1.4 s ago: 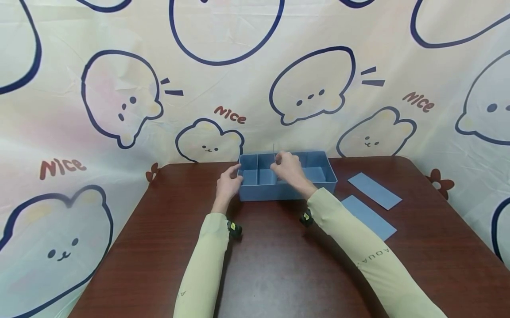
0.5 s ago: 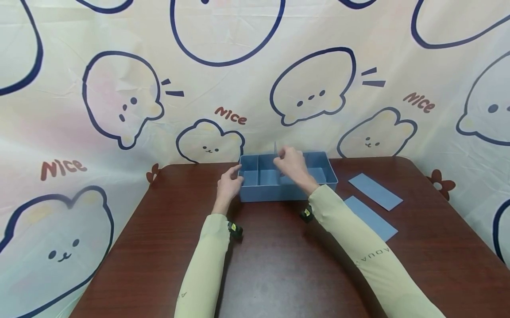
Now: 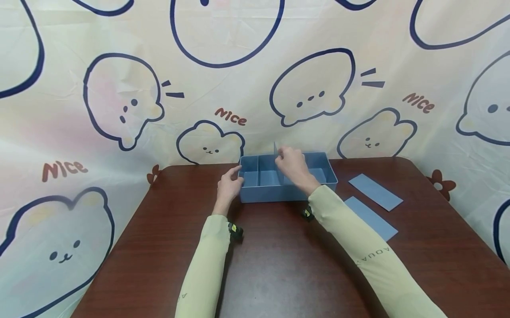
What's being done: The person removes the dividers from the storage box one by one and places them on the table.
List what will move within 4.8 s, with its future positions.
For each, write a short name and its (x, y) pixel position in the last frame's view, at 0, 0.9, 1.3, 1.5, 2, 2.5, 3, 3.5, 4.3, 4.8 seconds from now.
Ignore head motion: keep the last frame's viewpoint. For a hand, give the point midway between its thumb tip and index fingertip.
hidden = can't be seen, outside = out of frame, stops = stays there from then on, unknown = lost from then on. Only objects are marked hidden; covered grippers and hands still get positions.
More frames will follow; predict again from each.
blue plastic divider: (277, 156) (276, 157) (276, 157) (276, 156) (275, 153) (274, 155) (281, 157) (285, 161) (296, 176) (305, 184)
right hand: (274, 158) (273, 159) (271, 161) (271, 162) (271, 155) (277, 152) (287, 151) (293, 156) (304, 171) (312, 180)

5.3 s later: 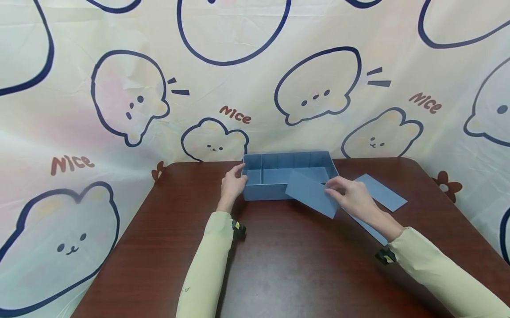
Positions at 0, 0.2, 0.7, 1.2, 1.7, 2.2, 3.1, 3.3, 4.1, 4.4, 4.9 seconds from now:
blue plastic divider: (312, 194) (310, 200) (309, 209) (314, 221) (320, 225) stops
right hand: (321, 190) (320, 193) (318, 200) (321, 212) (328, 219) (328, 222) (316, 195) (311, 188) (294, 170) (286, 167) (278, 168)

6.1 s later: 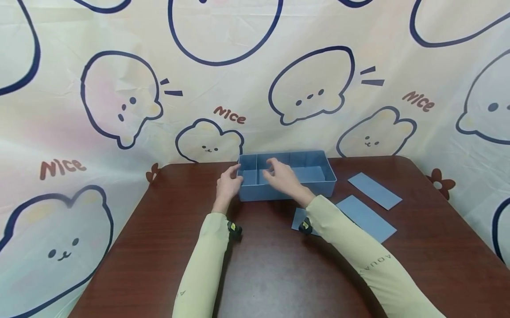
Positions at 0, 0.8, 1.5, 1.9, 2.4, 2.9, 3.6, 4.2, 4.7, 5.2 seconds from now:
right hand: (259, 167) (253, 168) (252, 169) (253, 170) (251, 170) (249, 173) (249, 175) (249, 179) (249, 176) (250, 173)

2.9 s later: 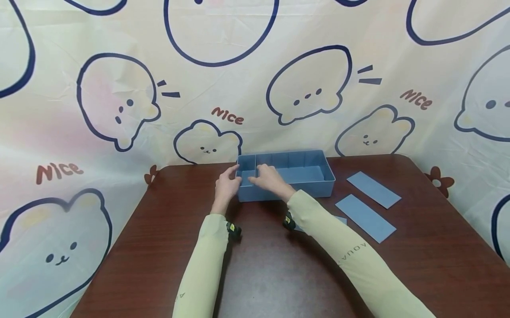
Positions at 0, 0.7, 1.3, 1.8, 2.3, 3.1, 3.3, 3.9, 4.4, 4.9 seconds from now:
blue plastic divider: (256, 170) (255, 170) (255, 170) (255, 170) (255, 166) (255, 162) (255, 161) (255, 157) (254, 156) (259, 155)
right hand: (247, 174) (248, 176) (248, 180) (248, 177) (248, 174) (248, 168) (249, 167) (253, 158) (260, 156) (267, 158)

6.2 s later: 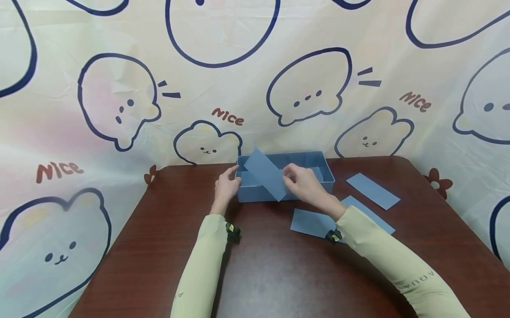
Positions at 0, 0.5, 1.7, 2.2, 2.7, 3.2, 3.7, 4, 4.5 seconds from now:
blue plastic divider: (266, 174) (269, 184) (272, 220) (272, 231) (275, 242) (275, 247) stops
right hand: (277, 176) (280, 185) (283, 216) (282, 226) (282, 235) (284, 241) (284, 242) (283, 246) (284, 241)

